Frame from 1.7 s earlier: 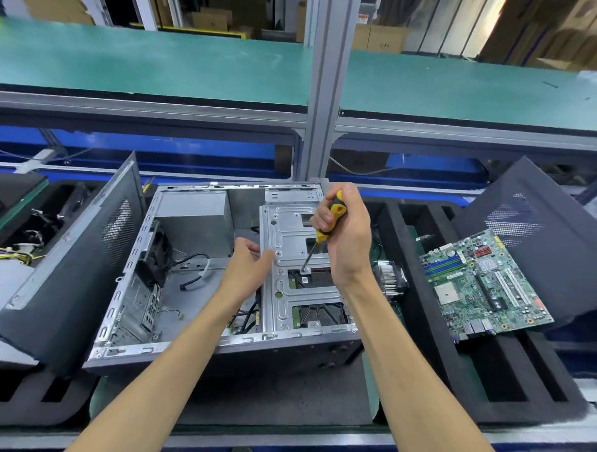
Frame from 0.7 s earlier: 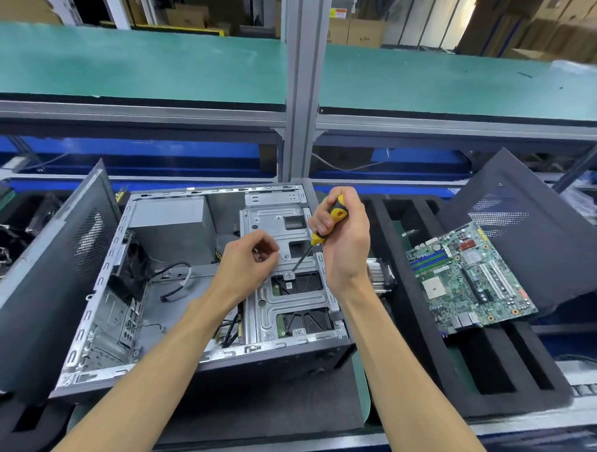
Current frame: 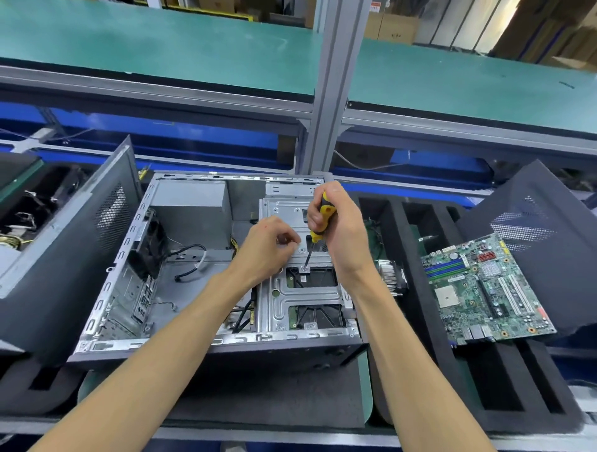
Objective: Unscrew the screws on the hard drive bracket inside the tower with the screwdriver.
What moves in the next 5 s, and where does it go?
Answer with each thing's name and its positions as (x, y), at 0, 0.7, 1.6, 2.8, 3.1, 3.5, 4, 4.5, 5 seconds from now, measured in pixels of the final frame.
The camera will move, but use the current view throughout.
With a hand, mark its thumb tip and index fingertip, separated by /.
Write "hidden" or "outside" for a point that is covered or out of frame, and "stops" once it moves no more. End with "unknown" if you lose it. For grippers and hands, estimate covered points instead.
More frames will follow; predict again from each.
left hand: (296, 242)/(301, 243) (280, 254)/(280, 259) (280, 256)/(280, 262) (280, 255)/(279, 259) (284, 256)/(281, 256) (285, 256)/(281, 259) (284, 257)/(281, 256) (284, 255)/(280, 255) (283, 256)/(280, 260)
right hand: (324, 189)/(316, 208) (309, 188)/(310, 209) (310, 199)/(317, 220) (331, 186)/(309, 207) (325, 198)/(321, 214) (304, 188)/(312, 211) (319, 181)/(321, 216) (330, 197)/(321, 205) (304, 207)/(308, 226)

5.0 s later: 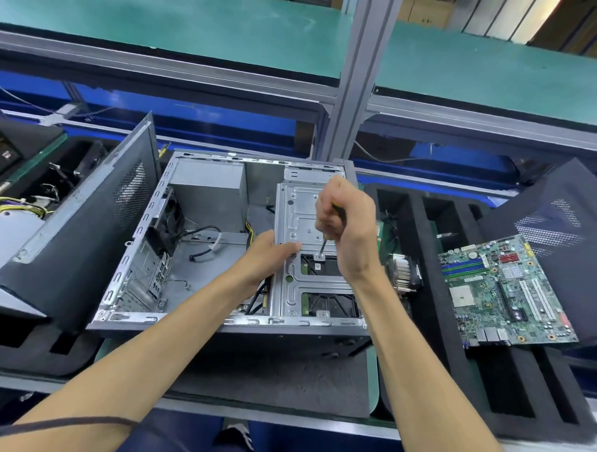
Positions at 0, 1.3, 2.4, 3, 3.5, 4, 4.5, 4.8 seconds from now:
yellow and black screwdriver: (330, 228) (337, 226) (333, 221) (322, 222) (328, 218) (326, 214) (336, 221) (327, 221)
left hand: (299, 242)/(296, 246) (300, 241)/(296, 247) (294, 238)/(285, 220) (331, 246)/(316, 249) (333, 244)/(325, 247) (325, 240)/(328, 249) (335, 246)/(321, 248) (329, 245)/(330, 248)
right hand: (328, 192)/(331, 211) (348, 177)/(350, 200) (346, 157)/(338, 210) (335, 160)/(327, 200) (334, 162)/(331, 205) (332, 160)/(324, 187) (335, 170)/(333, 189) (333, 155)/(334, 198)

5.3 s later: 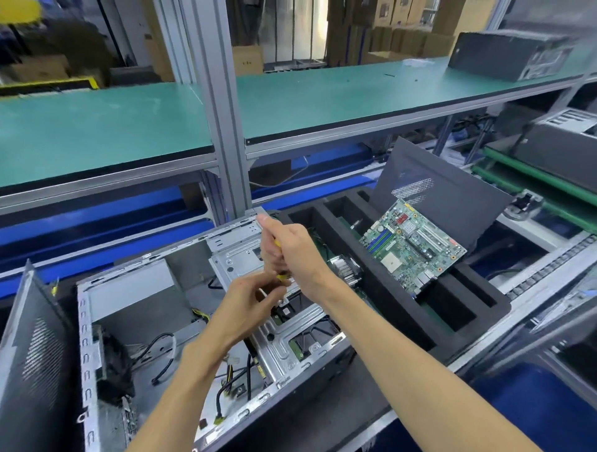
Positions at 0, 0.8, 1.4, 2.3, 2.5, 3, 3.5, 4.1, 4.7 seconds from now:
yellow and black screwdriver: (281, 270) (286, 266) (286, 266) (290, 260) (296, 254) (295, 266) (295, 262) (306, 258) (310, 263)
left hand: (288, 288)/(288, 292) (287, 286)/(285, 292) (287, 286)/(285, 291) (280, 284)/(287, 281) (281, 296)/(286, 287) (283, 302)/(284, 291) (286, 302)/(285, 294) (247, 285)/(255, 279) (252, 280)/(262, 274)
right hand: (260, 219)/(277, 256) (260, 226)/(274, 251) (261, 235)/(270, 247) (273, 231)/(273, 240) (283, 219)/(285, 228) (280, 232)/(291, 246) (283, 228)/(291, 240) (297, 223)/(304, 235) (300, 230)/(308, 242)

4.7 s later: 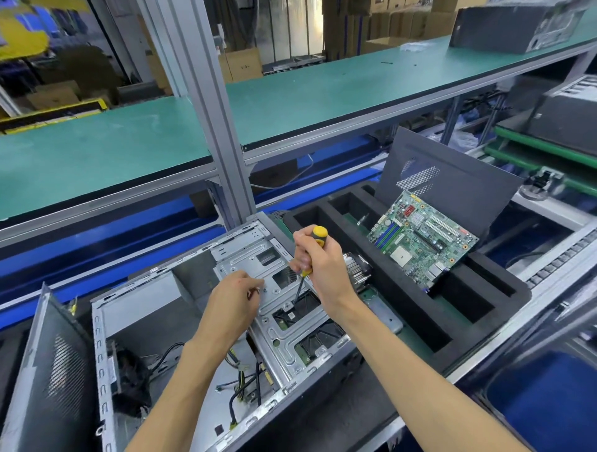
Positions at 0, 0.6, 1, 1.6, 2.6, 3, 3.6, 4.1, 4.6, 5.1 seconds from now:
yellow and black screwdriver: (306, 268) (316, 295) (306, 313) (281, 352) (281, 369) (303, 375) (296, 367) (296, 358) (303, 355) (299, 347)
left hand: (254, 287)/(265, 281) (267, 320)/(262, 316) (276, 351)/(256, 351) (272, 353)/(260, 348) (298, 365)/(301, 366) (298, 365)/(302, 367) (297, 353)/(289, 358) (294, 356)/(292, 357) (294, 367)/(302, 357) (298, 355)/(305, 348)
right hand: (294, 235)/(302, 248) (315, 248)/(325, 271) (293, 295)/(308, 317) (253, 304)/(260, 322) (242, 323)/(266, 353) (250, 328)/(297, 358) (260, 313)/(272, 343) (274, 313)/(277, 334) (283, 331)/(298, 350) (286, 297)/(276, 317)

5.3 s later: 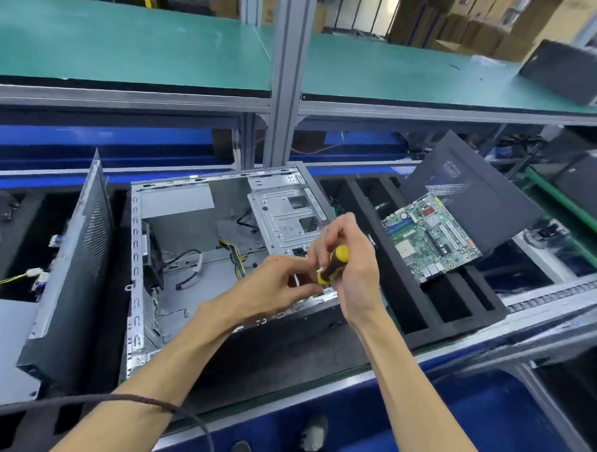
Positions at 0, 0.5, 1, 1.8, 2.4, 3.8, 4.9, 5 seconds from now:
yellow and black screwdriver: (327, 274) (314, 266) (322, 261) (336, 248) (346, 252) (360, 225) (370, 257) (366, 257)
left hand: (323, 286)/(317, 285) (322, 282)/(309, 281) (325, 280)/(304, 281) (283, 280)/(302, 266) (312, 296)/(314, 295) (288, 232)/(292, 229) (312, 283)/(335, 285) (313, 283)/(335, 285)
right hand: (340, 220)/(326, 245) (326, 216)/(304, 244) (340, 223)/(320, 230) (364, 201)/(340, 225) (370, 204)/(347, 227) (382, 184)/(362, 204) (379, 230)/(370, 252) (376, 230)/(368, 251)

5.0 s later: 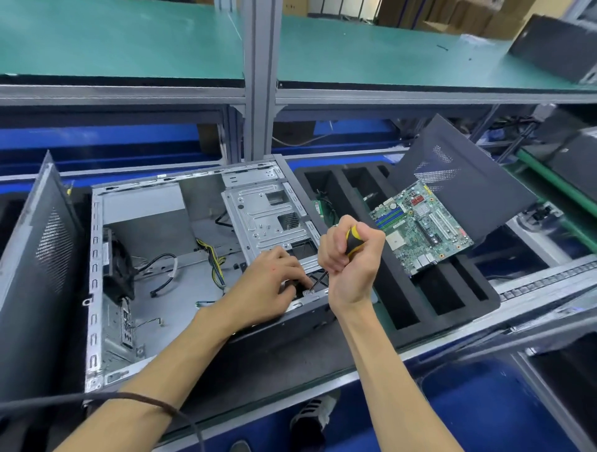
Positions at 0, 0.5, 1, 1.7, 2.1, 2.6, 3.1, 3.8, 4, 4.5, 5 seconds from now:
yellow and black screwdriver: (340, 258) (331, 256) (325, 258) (321, 261) (321, 260) (321, 260) (323, 261) (322, 261) (323, 263) (325, 266) (321, 261)
left hand: (291, 285)/(314, 287) (291, 286)/(314, 286) (308, 282)/(317, 281) (295, 278)/(316, 277) (317, 282)/(323, 277) (320, 285)/(318, 277) (320, 284)/(322, 274) (319, 279)/(323, 278) (326, 281)/(311, 280) stops
right hand: (349, 228)/(341, 251) (337, 228)/(332, 255) (333, 229)/(325, 254) (327, 223)/(323, 241) (319, 223)/(322, 244) (320, 213)/(319, 239) (330, 203)/(316, 251) (327, 215)/(309, 233) (327, 211)/(312, 222) (328, 214)/(312, 234) (331, 214)/(317, 228)

